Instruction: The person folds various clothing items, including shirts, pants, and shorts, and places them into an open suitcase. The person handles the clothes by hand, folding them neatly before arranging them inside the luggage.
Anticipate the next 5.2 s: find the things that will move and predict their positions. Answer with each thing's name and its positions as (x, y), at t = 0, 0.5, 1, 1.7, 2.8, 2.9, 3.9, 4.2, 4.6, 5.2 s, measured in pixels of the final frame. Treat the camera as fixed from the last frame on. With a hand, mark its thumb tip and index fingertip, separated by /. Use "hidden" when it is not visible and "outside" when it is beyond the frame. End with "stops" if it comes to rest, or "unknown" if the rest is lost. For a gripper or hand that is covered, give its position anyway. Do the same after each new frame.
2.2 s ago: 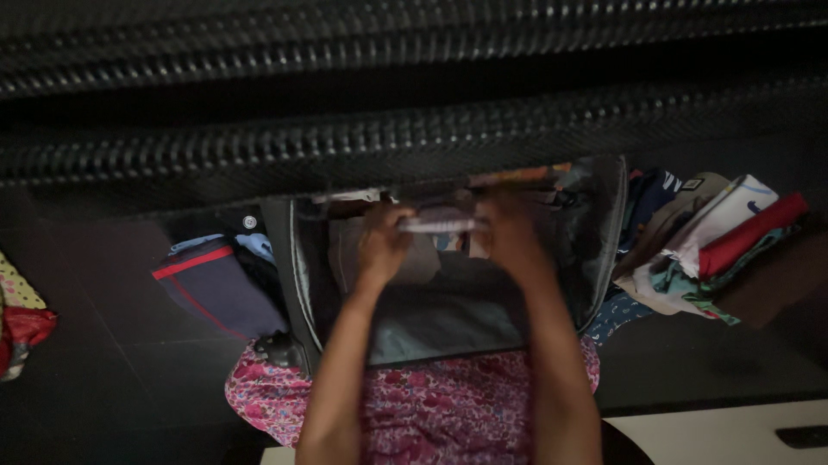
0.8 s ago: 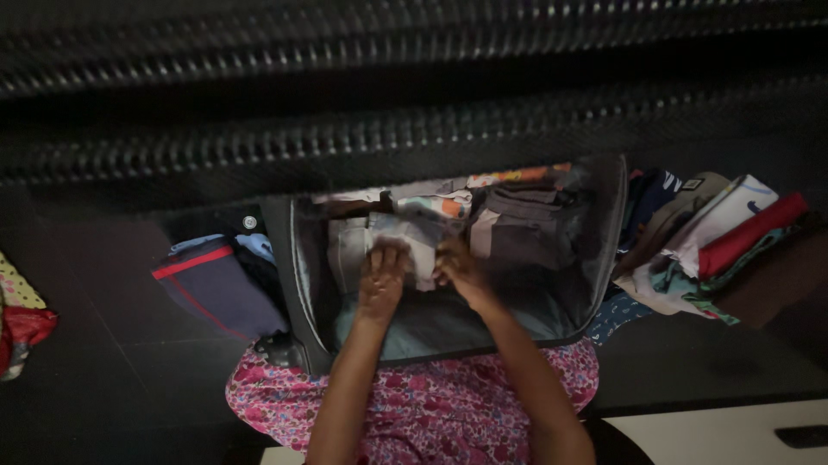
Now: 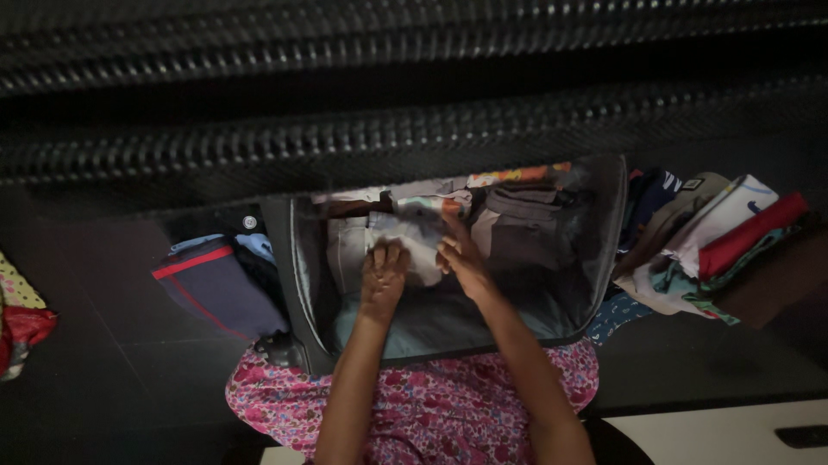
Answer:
pale lavender-grey folded garment: (413, 248) (414, 250) (415, 248) (410, 250) (411, 251) (411, 251) (473, 280) (475, 280) (511, 305) (475, 272)
left hand: (400, 261)/(402, 249) (400, 266)/(403, 251) (375, 245)/(359, 238) (379, 250)/(373, 250) (387, 253)/(359, 243) (387, 254)/(362, 243) (440, 274)/(439, 261) (441, 272)/(443, 260) (476, 319)/(476, 287) (460, 286)/(459, 269)
right hand: (438, 245)/(445, 215) (448, 237)/(445, 227) (452, 263)/(450, 241) (434, 252)/(438, 243) (438, 243)/(458, 213) (436, 246)/(456, 216) (501, 282)/(506, 263) (506, 282)/(510, 264) (554, 326)/(549, 307) (452, 275)/(456, 268)

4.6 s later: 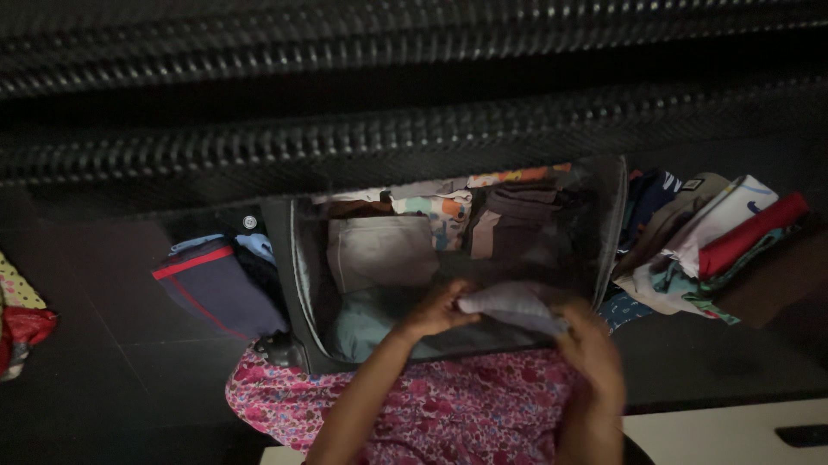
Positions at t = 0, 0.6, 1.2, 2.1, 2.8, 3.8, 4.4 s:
pale lavender-grey folded garment: (512, 306) (476, 273) (477, 279) (479, 295) (476, 297) (496, 302) (500, 283)
dark grey shorts with pale pink stripe: (520, 227) (520, 227) (520, 227) (513, 226) (523, 236) (537, 209) (537, 209)
left hand: (477, 320)/(478, 288) (461, 287)/(460, 270) (460, 283)/(461, 272) (457, 293)/(466, 278) (457, 293)/(463, 284) (473, 318)/(479, 294) (450, 306)/(453, 261)
right hand: (556, 327)/(551, 308) (453, 277)/(457, 269) (507, 240)/(526, 208) (499, 224)/(516, 184) (541, 252)/(558, 211) (581, 266)/(559, 249) (529, 294)/(531, 269)

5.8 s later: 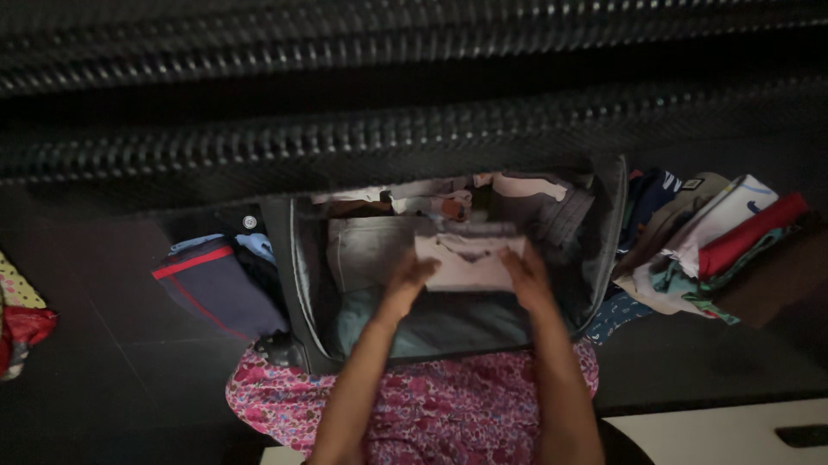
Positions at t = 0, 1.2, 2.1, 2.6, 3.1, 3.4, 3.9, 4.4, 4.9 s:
pale lavender-grey folded garment: (470, 261) (422, 189) stops
navy shorts with red trim: (220, 291) (220, 291) (203, 278) (215, 295) (221, 294) (220, 298) (364, 388) (453, 299) (440, 253)
left hand: (435, 263)/(431, 247) (299, 308)/(290, 291) (247, 291)/(222, 276) (192, 314)/(180, 307) (196, 310)/(165, 310) (210, 311)/(169, 305) (325, 366)/(298, 337) (405, 303)/(413, 264) (429, 296)/(422, 251)
right hand: (503, 251)/(502, 242) (452, 250)/(457, 224) (488, 275)/(492, 254) (485, 270)/(490, 248) (475, 256)/(486, 225) (473, 235)/(481, 208) (444, 308)/(443, 279) (471, 295)/(475, 272) (431, 307)/(441, 277)

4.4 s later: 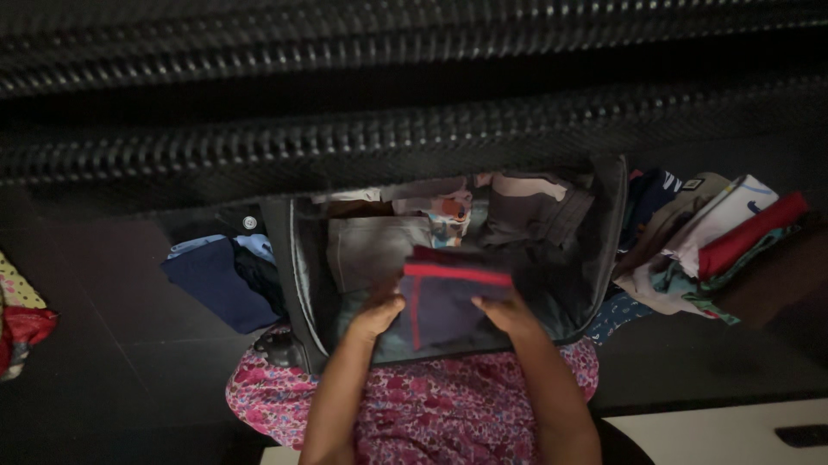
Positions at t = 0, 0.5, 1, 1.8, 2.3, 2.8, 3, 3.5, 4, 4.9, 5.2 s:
navy shorts with red trim: (453, 297) (441, 251) (450, 259) (445, 258) (446, 269) (465, 294) (460, 283) (461, 278) (411, 226) (415, 217) (409, 217)
left hand: (405, 301)/(413, 263) (430, 295)/(422, 250) (432, 291)/(434, 263) (437, 289)/(430, 252) (421, 292)/(414, 264) (404, 288)/(397, 269) (400, 282)/(394, 264) (401, 274)/(393, 253) (340, 248)/(327, 233) (360, 258)/(358, 236) (376, 235)/(327, 218)
right hand: (472, 293)/(475, 270) (432, 305)/(441, 275) (440, 298)/(450, 268) (453, 287)/(454, 281) (480, 285)/(486, 267) (535, 295)/(544, 279) (526, 290)/(532, 276) (529, 275)/(533, 258) (482, 276)/(470, 259) (413, 278)/(409, 248) (417, 287)/(403, 263)

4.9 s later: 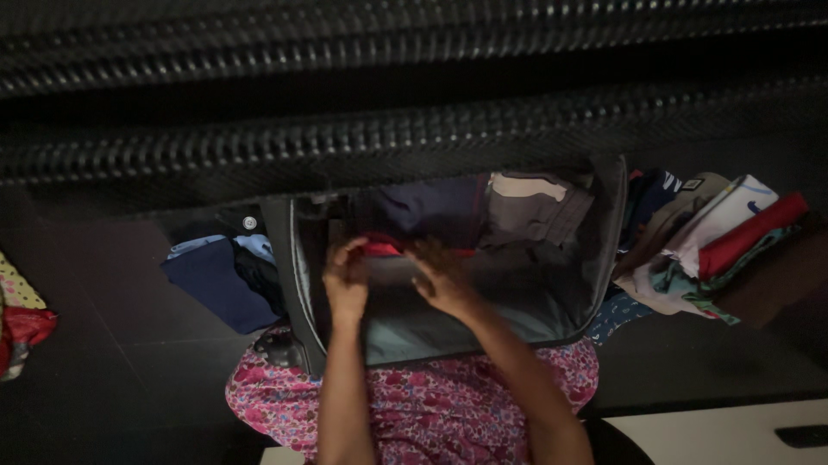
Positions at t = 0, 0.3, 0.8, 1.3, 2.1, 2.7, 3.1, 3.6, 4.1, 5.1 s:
navy shorts with red trim: (417, 217) (411, 217) (411, 217) (410, 217) (410, 217) (411, 218) (413, 218) (413, 217) (436, 215) (446, 221)
left hand: (362, 258)/(359, 236) (378, 236)/(329, 218) (350, 238)/(338, 236) (365, 237)/(345, 229) (367, 237)/(349, 234) (365, 237)/(351, 232) (361, 239)/(348, 233) (365, 236)/(350, 235) (421, 262)/(413, 241) (426, 244)/(412, 218)
right hand: (415, 278)/(410, 248) (419, 288)/(404, 263) (418, 283)/(408, 260) (418, 283)/(409, 261) (418, 282)/(408, 259) (418, 282)/(410, 260) (414, 279)/(411, 250) (414, 280)/(414, 264) (459, 255)/(453, 227) (461, 233)/(488, 207)

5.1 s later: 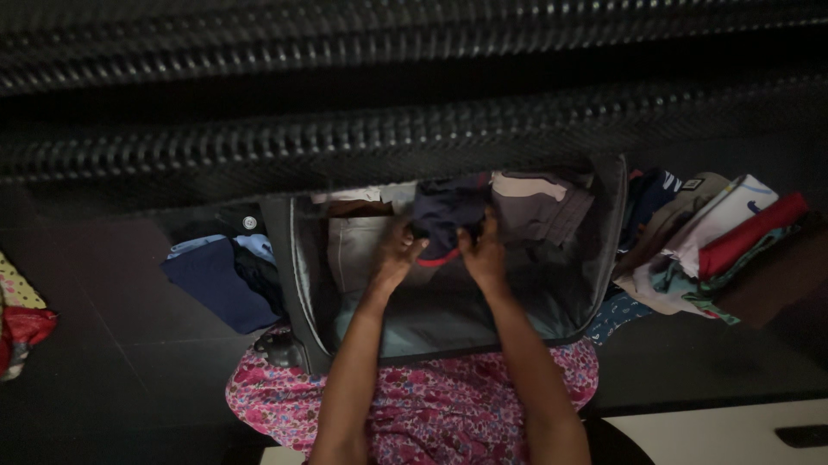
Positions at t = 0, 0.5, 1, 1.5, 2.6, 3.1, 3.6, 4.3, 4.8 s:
navy shorts with red trim: (448, 220) (449, 224) (442, 248) (460, 278) (449, 275) (445, 273) (460, 284) (463, 289) (482, 287)
left hand: (427, 243)/(413, 217) (438, 240)/(433, 220) (442, 293)/(443, 266) (452, 304)/(430, 261) (436, 282)/(433, 263) (432, 279)/(426, 262) (450, 291)/(445, 271) (455, 302)/(458, 274) (449, 294)/(442, 254)
right hand: (462, 232)/(490, 206) (461, 232)/(490, 202) (461, 284)/(467, 250) (482, 294)/(479, 283) (471, 284)/(474, 253) (475, 288)/(474, 266) (483, 280)/(500, 236) (475, 309)/(475, 276) (510, 282)/(524, 254)

